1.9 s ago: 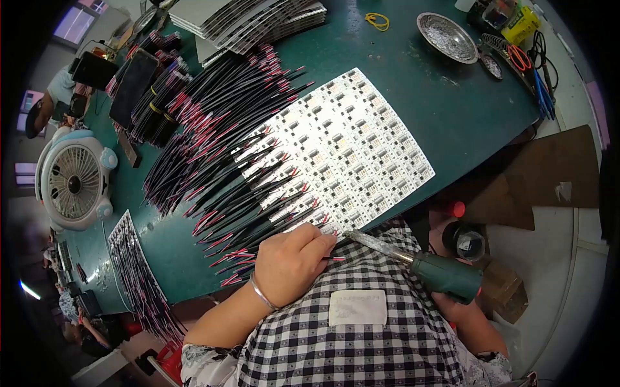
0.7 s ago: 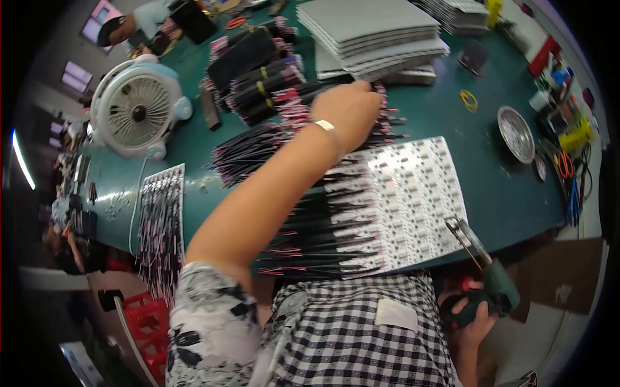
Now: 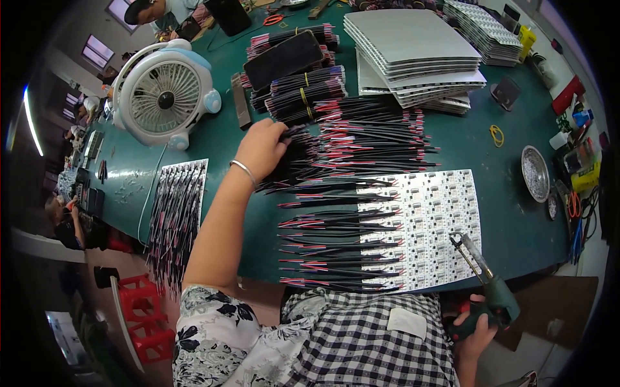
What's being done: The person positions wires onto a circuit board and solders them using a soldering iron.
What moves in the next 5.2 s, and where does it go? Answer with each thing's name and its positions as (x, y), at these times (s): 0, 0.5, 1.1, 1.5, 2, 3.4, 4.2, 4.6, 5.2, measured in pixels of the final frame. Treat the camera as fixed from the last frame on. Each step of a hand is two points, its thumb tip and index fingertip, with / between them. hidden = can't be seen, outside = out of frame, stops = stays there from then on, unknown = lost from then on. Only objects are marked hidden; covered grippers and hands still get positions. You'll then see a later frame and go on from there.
green soldering gun: (495, 291) (502, 283) (510, 239) (487, 247) (465, 251) (482, 246) (464, 269) (459, 264) (457, 275)
bunch of black wires with purple tips: (284, 138) (220, 184) (360, 198) (355, 196) (357, 199) (354, 198) (359, 213) stops
left hand: (281, 146)/(285, 132) (208, 169)/(212, 163) (380, 199)/(394, 183) (378, 192)/(389, 179) (381, 195)/(393, 183) (377, 196)/(392, 187) (380, 211)/(395, 199) stops
right hand: (484, 314)/(483, 296) (493, 305)/(489, 281) (507, 258)/(498, 240) (468, 263)/(463, 247) (448, 274)/(450, 254) (465, 264)/(460, 245) (445, 293)/(448, 276) (450, 281)/(449, 267) (439, 298)/(445, 280)

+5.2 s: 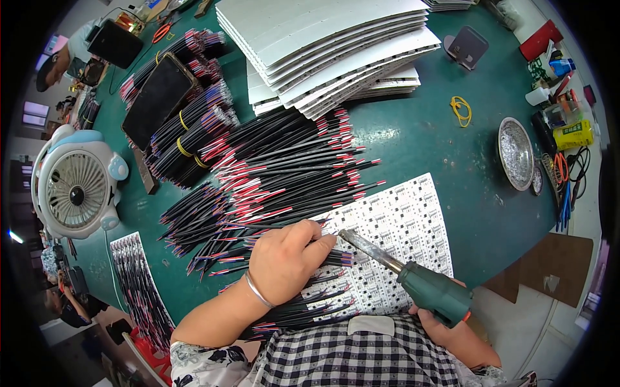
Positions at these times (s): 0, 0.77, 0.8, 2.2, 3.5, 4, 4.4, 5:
green soldering gun: (426, 287) (446, 286) (446, 287) (433, 298) (435, 305) (428, 303) (435, 306) (426, 309)
bunch of black wires with purple tips: (291, 262) (294, 285) (293, 284) (296, 278) (299, 291) stops
left hand: (315, 251)/(331, 239) (319, 271)/(335, 252) (320, 272)/(335, 253) (316, 273)/(338, 255) (325, 283)/(332, 272) (326, 278)/(340, 263) stops
right hand: (410, 315)/(413, 295) (424, 312)/(421, 291) (421, 312)/(420, 295) (412, 323)/(415, 307) (416, 327)/(419, 305) (409, 327)/(417, 302) (413, 330)/(416, 311) (414, 327)/(415, 308)

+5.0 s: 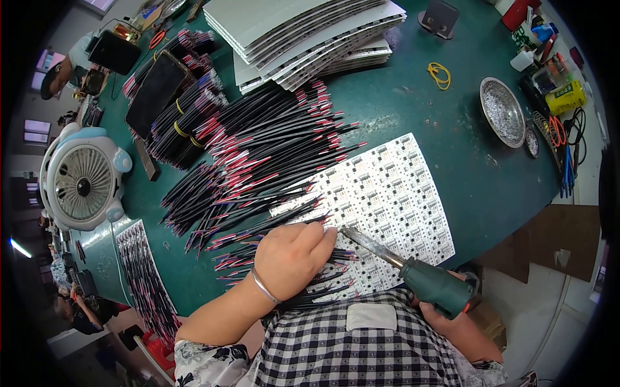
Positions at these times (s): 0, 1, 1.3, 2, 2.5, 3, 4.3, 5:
green soldering gun: (428, 281) (455, 279) (458, 275) (459, 271) (460, 269) (462, 268) (466, 260) (440, 291)
bunch of black wires with purple tips: (294, 258) (290, 282) (273, 269) (271, 287) (188, 278) (250, 274) (297, 244) (298, 275)
left hand: (321, 248)/(334, 232) (309, 285)/(322, 268) (272, 268)/(283, 248) (288, 289)/(290, 276) (200, 273)/(199, 261) (266, 269)/(262, 252) (320, 234)/(326, 223) (323, 266)/(338, 249)
right hand: (417, 301)/(416, 281) (434, 310)/(433, 272) (439, 304)/(440, 264) unknown

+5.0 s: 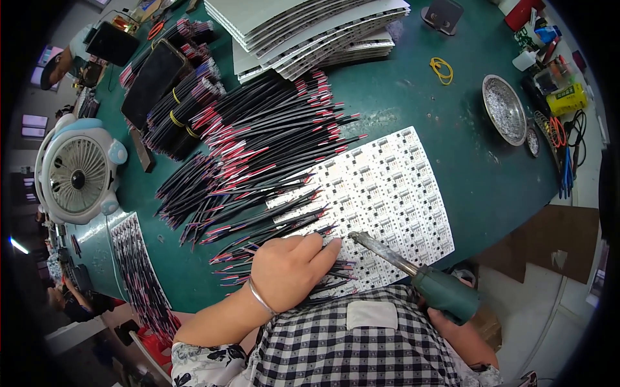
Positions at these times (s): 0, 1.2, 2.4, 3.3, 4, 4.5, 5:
green soldering gun: (439, 288) (434, 290) (440, 299) (430, 297) (432, 303) (443, 307) (448, 302)
bunch of black wires with purple tips: (294, 270) (295, 265) (300, 282) (300, 277) (300, 277) (298, 279) (298, 290)
left hand: (321, 261)/(336, 243) (315, 264)/(337, 244) (326, 272)/(337, 259) (326, 278)/(340, 257) (326, 274)/(343, 260) (321, 278)/(342, 261) (324, 286)/(327, 273)
right hand: (421, 307)/(418, 293) (420, 307)/(420, 290) (422, 315)/(418, 299) (413, 313)/(415, 297) (416, 319)/(418, 305) (419, 320)/(420, 307) (429, 317)/(426, 301)

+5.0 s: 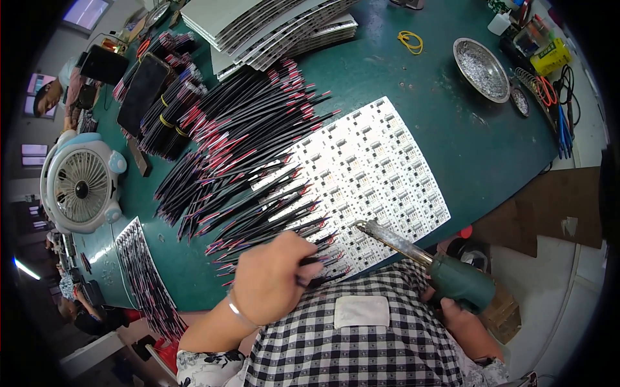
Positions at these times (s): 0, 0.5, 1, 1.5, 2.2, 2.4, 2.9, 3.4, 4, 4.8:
green soldering gun: (453, 277) (441, 289) (436, 287) (444, 293) (447, 291) (452, 290) (454, 294) (445, 297) (438, 297) (439, 299)
bunch of black wires with purple tips: (286, 270) (304, 273) (307, 273) (308, 273) (307, 275) (308, 274) (307, 286) (308, 282) (310, 280) (313, 280)
left hand: (314, 265)/(313, 249) (320, 264)/(339, 251) (331, 265)/(341, 251) (332, 263)/(340, 251) (330, 266)/(341, 252) (323, 270)/(341, 253) (327, 277)/(344, 257) (334, 279)/(346, 263) (339, 276)/(347, 264) (339, 277)/(350, 264)
right hand: (435, 295)/(430, 278) (426, 306)/(427, 293) (422, 307)/(425, 286) (427, 310)/(427, 297) (425, 311)/(425, 296) (431, 310)/(430, 297) (434, 314)/(436, 297) (429, 316)/(429, 301) (425, 313)/(429, 295) (426, 315)/(430, 302)

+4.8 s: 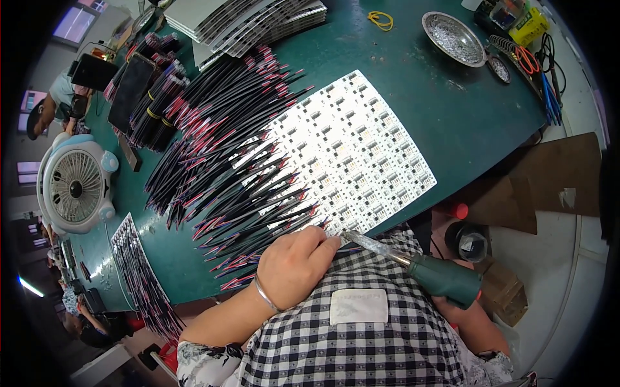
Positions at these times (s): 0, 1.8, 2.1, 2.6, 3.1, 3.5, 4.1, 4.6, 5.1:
green soldering gun: (437, 275) (474, 181) (469, 174) (459, 128) (425, 150) (428, 140) (420, 170) (417, 163) (420, 176)
bunch of black wires with red tips: hidden (137, 125) (136, 177) (247, 164) (253, 162) (253, 169) (258, 167) (258, 168) (255, 164)
left hand: (325, 254)/(336, 240) (146, 113)/(143, 105) (111, 172)/(115, 160) (273, 156)/(278, 139) (276, 152)/(287, 129) (278, 157)/(285, 136) (281, 155)/(289, 131) stops
right hand: (425, 294)/(427, 279) (467, 208)/(453, 182) (464, 202)/(450, 173) (464, 152)/(444, 136) (417, 182)/(405, 155) (422, 169)/(410, 144) (405, 207)/(399, 188) (399, 194)/(394, 168) (405, 212)/(401, 191)

